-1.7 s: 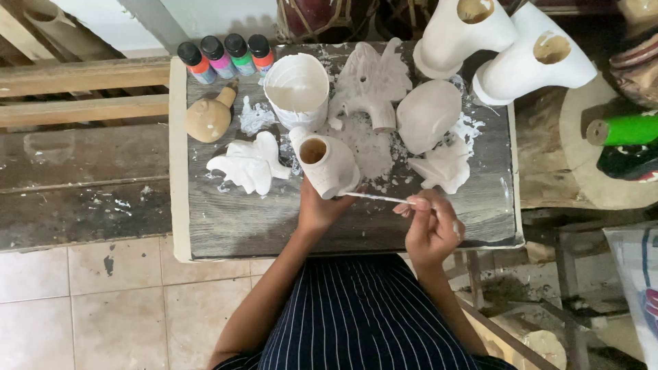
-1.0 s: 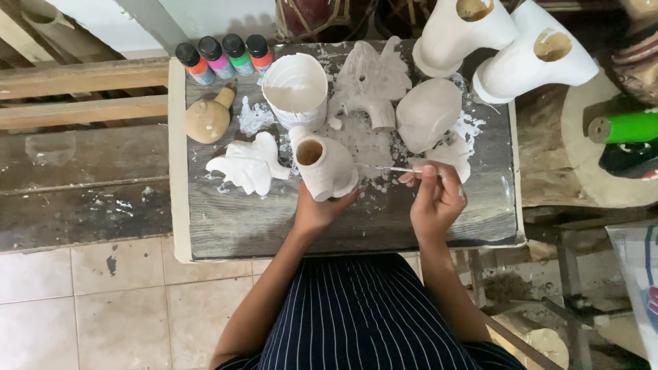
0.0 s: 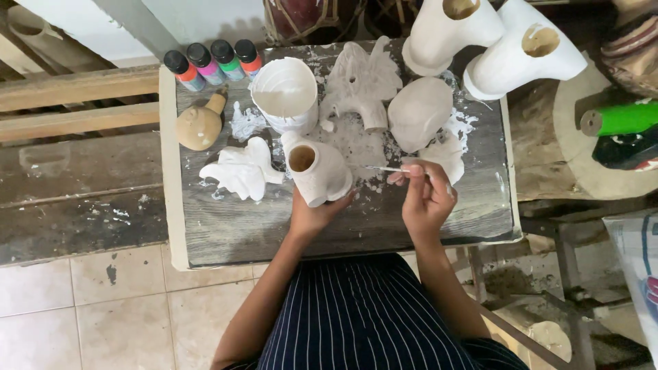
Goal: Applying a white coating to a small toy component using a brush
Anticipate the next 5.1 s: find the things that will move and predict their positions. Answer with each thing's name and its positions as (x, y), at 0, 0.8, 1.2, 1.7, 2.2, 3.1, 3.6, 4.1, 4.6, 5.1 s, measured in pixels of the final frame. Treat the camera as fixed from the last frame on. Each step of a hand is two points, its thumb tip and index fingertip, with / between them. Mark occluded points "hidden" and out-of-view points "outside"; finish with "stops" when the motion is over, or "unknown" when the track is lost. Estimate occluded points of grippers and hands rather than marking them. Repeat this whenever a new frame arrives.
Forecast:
small white-coated wooden puppet torso: (319, 170) (321, 166) (324, 162) (335, 158) (333, 163) (338, 154) (338, 154) (333, 152) stops
thin paintbrush: (399, 170) (391, 194) (389, 195) (402, 192) (411, 183) (392, 198) (409, 187) (404, 189) (394, 196) (393, 195)
left hand: (355, 190)/(330, 171) (351, 193)/(325, 167) (354, 191)/(313, 151) (354, 198)/(319, 144) (358, 196)/(320, 147) (360, 188)/(326, 161) (361, 184)/(324, 151) (362, 185)/(324, 152) (354, 186)/(320, 150) (352, 185)/(319, 149)
right hand: (415, 164)/(402, 169) (430, 197)/(415, 198) (427, 199)/(414, 200) (437, 194)/(422, 195) (441, 183)/(425, 185) (422, 203)/(411, 204) (444, 197)/(429, 197) (437, 201)/(424, 201) (429, 207)/(418, 207) (432, 205)/(418, 206)

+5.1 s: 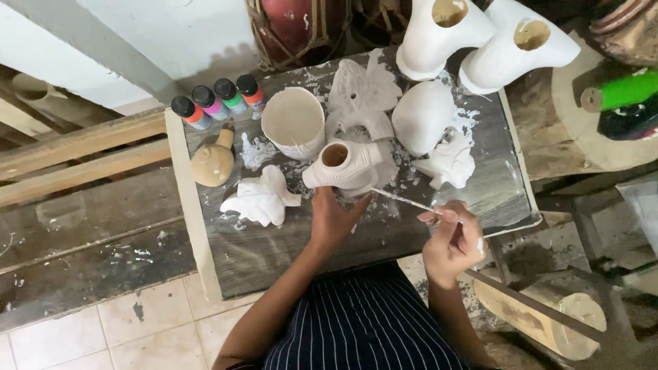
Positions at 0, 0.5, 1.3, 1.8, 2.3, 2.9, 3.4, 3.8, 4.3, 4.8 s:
small white-coated wooden puppet torso: (343, 166) (349, 165) (359, 160) (359, 157) (362, 171) (368, 181) (353, 185) stops
thin paintbrush: (413, 203) (417, 193) (396, 208) (387, 207) (418, 205) (441, 148) (299, 105) (292, 123) (413, 140) (397, 171)
left hand: (369, 197)/(331, 167) (369, 196)/(332, 165) (376, 193)/(337, 169) (380, 191)/(331, 160) (379, 215)/(336, 174) (373, 226)/(314, 176) (361, 227)/(303, 183) (361, 226)/(313, 190) stops
right hand: (453, 208)/(439, 211) (451, 193)/(436, 197) (417, 213)/(408, 213) (411, 214)/(404, 213) (460, 211)/(447, 210) (500, 147)/(489, 149) (296, 92)/(297, 97) (291, 126)/(289, 121) (465, 120)/(450, 136) (437, 159)/(422, 169)

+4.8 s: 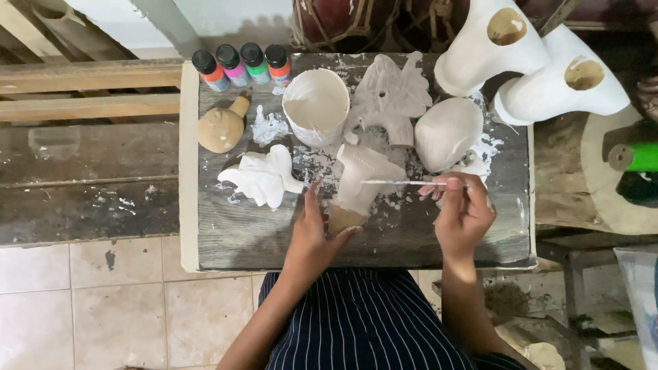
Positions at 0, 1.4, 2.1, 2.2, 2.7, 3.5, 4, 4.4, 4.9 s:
thin paintbrush: (411, 183) (396, 200) (398, 202) (398, 198) (401, 179) (414, 177) (406, 193) (407, 187) (400, 209)
right hand: (455, 180)/(437, 188) (431, 197)/(418, 201) (428, 198)/(415, 200) (429, 195)/(415, 197) (442, 187)/(426, 186) (456, 190)/(441, 193) (452, 195)/(436, 196) (450, 198)/(434, 198) (440, 208)/(429, 211)

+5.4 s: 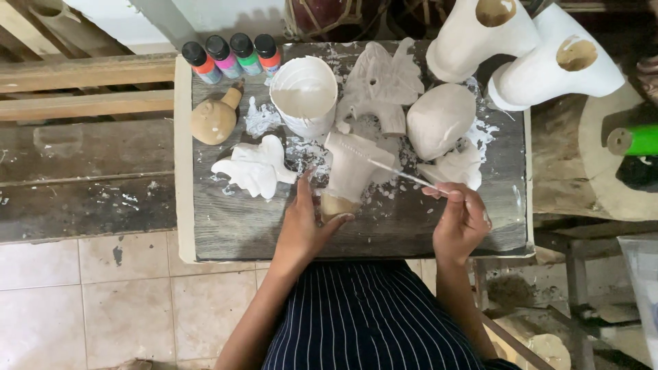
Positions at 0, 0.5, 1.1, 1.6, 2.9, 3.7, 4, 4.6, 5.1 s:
thin paintbrush: (412, 178) (400, 185) (394, 186) (363, 80) (407, 152) (381, 194) (391, 165) (380, 191) (373, 196)
right hand: (456, 192)/(439, 192) (437, 188)/(421, 189) (425, 183)/(412, 187) (403, 74)/(387, 71) (465, 145)/(445, 157) (414, 193)/(401, 194) (428, 171)/(413, 173) (407, 188)/(396, 193) (396, 191)/(384, 195)

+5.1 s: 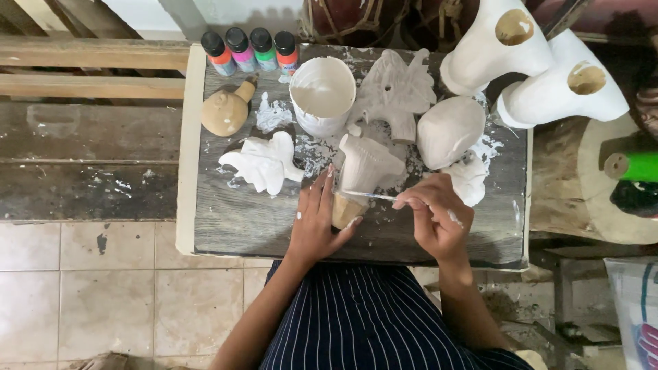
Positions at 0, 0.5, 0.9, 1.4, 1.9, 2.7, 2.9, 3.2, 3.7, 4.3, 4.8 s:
thin paintbrush: (386, 197) (397, 183) (407, 176) (404, 189) (409, 183) (407, 170) (393, 190) (400, 182) (396, 180) (404, 168) (406, 160)
right hand: (410, 194)/(397, 197) (429, 185)/(413, 186) (444, 187)/(426, 184) (442, 191)/(425, 194) (454, 186)/(434, 186) (451, 182)/(434, 179) (436, 184)/(420, 187) (432, 182)/(417, 185) (423, 180)/(409, 183) (445, 175)/(427, 176) (445, 168)/(429, 169)

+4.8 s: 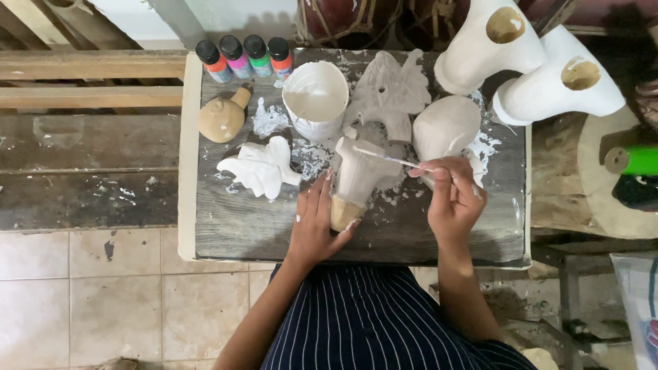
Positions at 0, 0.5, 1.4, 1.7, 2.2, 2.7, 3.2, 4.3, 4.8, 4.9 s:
thin paintbrush: (401, 161) (402, 161) (392, 157) (391, 155) (400, 163) (407, 176) (414, 177) (321, 98) (416, 181) (412, 178)
right hand: (440, 169)/(424, 170) (443, 160)/(427, 161) (429, 154)/(414, 158) (432, 154)/(416, 157) (442, 168)/(426, 169) (451, 181)/(434, 180) (460, 189)/(441, 188) (327, 94)/(319, 90) (467, 183)/(446, 186) (460, 185)/(440, 187)

